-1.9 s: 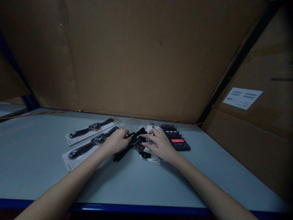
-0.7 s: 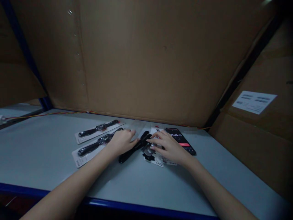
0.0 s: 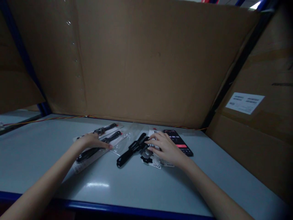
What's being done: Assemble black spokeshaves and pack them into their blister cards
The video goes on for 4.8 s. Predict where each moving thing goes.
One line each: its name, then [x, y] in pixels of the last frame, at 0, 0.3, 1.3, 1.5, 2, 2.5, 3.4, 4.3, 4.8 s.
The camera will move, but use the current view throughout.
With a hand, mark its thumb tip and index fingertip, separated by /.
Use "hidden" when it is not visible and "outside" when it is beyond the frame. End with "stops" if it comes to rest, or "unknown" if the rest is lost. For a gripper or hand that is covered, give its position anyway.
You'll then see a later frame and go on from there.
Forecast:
black spokeshave: [100, 146] [100, 143] [102, 131] [120, 139] [137, 133] [136, 139] [138, 139] [142, 144] [138, 134]
white printed backing card: [100, 152] [101, 149] [108, 134] [126, 139] [142, 136] [139, 143] [147, 136] [168, 126] [184, 131]
clear plastic blister shell: [99, 149] [100, 146] [104, 133] [122, 139] [138, 135] [137, 140] [139, 142] [142, 147] [139, 138]
right hand: [150, 148]/[145, 144] [150, 149]/[145, 144] [150, 142]/[145, 136] [156, 131]/[147, 132] [164, 127]/[163, 126] [166, 124]/[162, 123] [167, 125]/[165, 122] [182, 118]/[181, 115] [184, 124]/[186, 123]

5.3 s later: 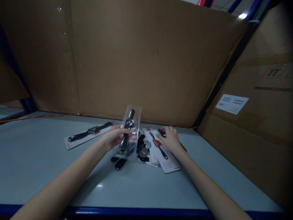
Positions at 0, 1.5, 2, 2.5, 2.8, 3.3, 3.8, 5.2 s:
black spokeshave: [129, 127] [156, 138] [149, 139] [145, 144] [142, 140] [144, 141] [138, 139] [137, 139]
clear plastic blister shell: [130, 131] hidden [117, 135] stops
right hand: [157, 135]/[160, 131] [159, 129]/[159, 131] [154, 132]/[151, 131] [149, 137]/[150, 138] [144, 145]/[149, 147] [149, 146]/[150, 149] [150, 141]/[144, 140] [151, 144]/[140, 141]

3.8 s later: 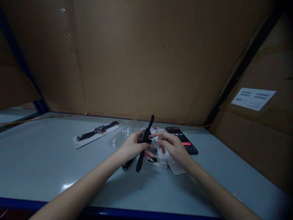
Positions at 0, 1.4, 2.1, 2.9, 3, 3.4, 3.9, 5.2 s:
black spokeshave: [146, 138] [145, 138] [145, 140] [145, 140] [145, 140] [146, 144] stops
left hand: [153, 147]/[152, 137] [151, 146]/[151, 138] [152, 148]/[152, 139] [152, 147]/[151, 138] [152, 148]/[152, 139] [151, 153]/[153, 145] [151, 153]/[153, 147] [149, 153]/[150, 149]
right hand: [159, 141]/[152, 139] [160, 143]/[148, 140] [159, 142]/[151, 144] [157, 142]/[150, 138] [155, 143]/[149, 140] [155, 149]/[149, 152] [154, 147]/[146, 143] [153, 149]/[149, 150]

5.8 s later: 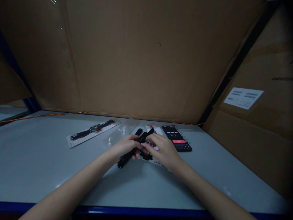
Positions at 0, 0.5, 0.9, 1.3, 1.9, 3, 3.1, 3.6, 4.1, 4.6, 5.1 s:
black spokeshave: [140, 142] [140, 144] [136, 140] [133, 137] [144, 137] [135, 148] [135, 148] [133, 152] stops
black spokeshave: [95, 128] [95, 128] [95, 128] [95, 128] [95, 128] [95, 128] [95, 128] [95, 128] [94, 128] [92, 135] [89, 132]
white printed backing card: [93, 133] [93, 133] [93, 133] [93, 133] [93, 133] [93, 133] [93, 133] [93, 133] [94, 133] [94, 139] [90, 137]
clear plastic blister shell: [94, 130] [94, 130] [94, 130] [94, 130] [94, 130] [94, 130] [94, 130] [94, 130] [94, 130] [93, 137] [89, 134]
small silver screw: [147, 142] [153, 139] [156, 136] [155, 138] hidden hidden hidden hidden hidden hidden hidden
small black cap plate: hidden hidden [141, 137] [139, 133] [151, 136] [149, 144] stops
left hand: [144, 148]/[147, 146] [143, 149]/[146, 147] [142, 141]/[142, 137] [140, 138]/[140, 133] [150, 141]/[148, 134] [137, 141]/[133, 140] [136, 142]/[133, 141] [132, 133]/[127, 130] [103, 132]/[94, 129] [102, 136]/[92, 131] [100, 133]/[91, 123]
right hand: [146, 145]/[145, 142] [146, 150]/[141, 148] [158, 137]/[154, 133] [156, 139]/[155, 138] [151, 137]/[156, 140] [151, 144]/[157, 147] [151, 144]/[158, 148] [152, 139]/[158, 144] [153, 137]/[158, 142] [153, 138]/[158, 144] [153, 139]/[157, 145]

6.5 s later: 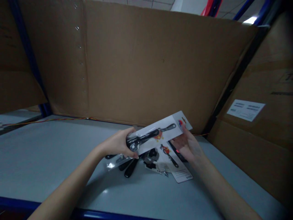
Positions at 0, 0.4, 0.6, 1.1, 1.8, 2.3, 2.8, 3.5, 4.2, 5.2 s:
black spokeshave: [133, 142] [131, 145] [132, 141] [128, 130] [129, 132] [137, 139] [162, 143] [167, 146] [151, 143] [149, 144]
white printed backing card: [156, 134] [182, 127] [197, 128] [188, 158] [172, 157] [168, 158] stops
clear plastic blister shell: [134, 145] [133, 147] [134, 142] [130, 133] [131, 135] [139, 142] [140, 139] [127, 136] [127, 139] [127, 139]
left hand: [137, 158]/[138, 140] [136, 158]/[136, 141] [137, 154]/[135, 139] [137, 137]/[131, 130] [137, 137]/[131, 131] [144, 144]/[141, 137] [144, 140]/[144, 134] [136, 137]/[129, 135] [155, 156]/[155, 149] [152, 155]/[154, 147]
right hand: [180, 126]/[175, 124] [196, 126]/[193, 124] [210, 128]/[205, 125] [176, 138]/[177, 143] [162, 144]/[163, 135] [156, 137]/[152, 136] [170, 131]/[172, 138] [171, 132]/[174, 141] [160, 136]/[163, 139] [158, 144]/[157, 144]

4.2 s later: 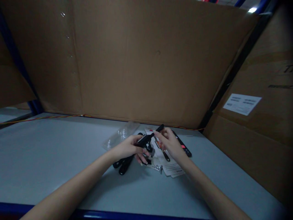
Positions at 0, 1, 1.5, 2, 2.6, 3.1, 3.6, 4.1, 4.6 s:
right hand: [155, 132]/[158, 135] [153, 141]/[152, 141] [156, 145]/[147, 145] [155, 146]/[147, 146] [155, 146]/[148, 148] [155, 145]/[147, 148] [153, 146]/[145, 145] [155, 146]/[147, 144] [151, 149]/[147, 150]

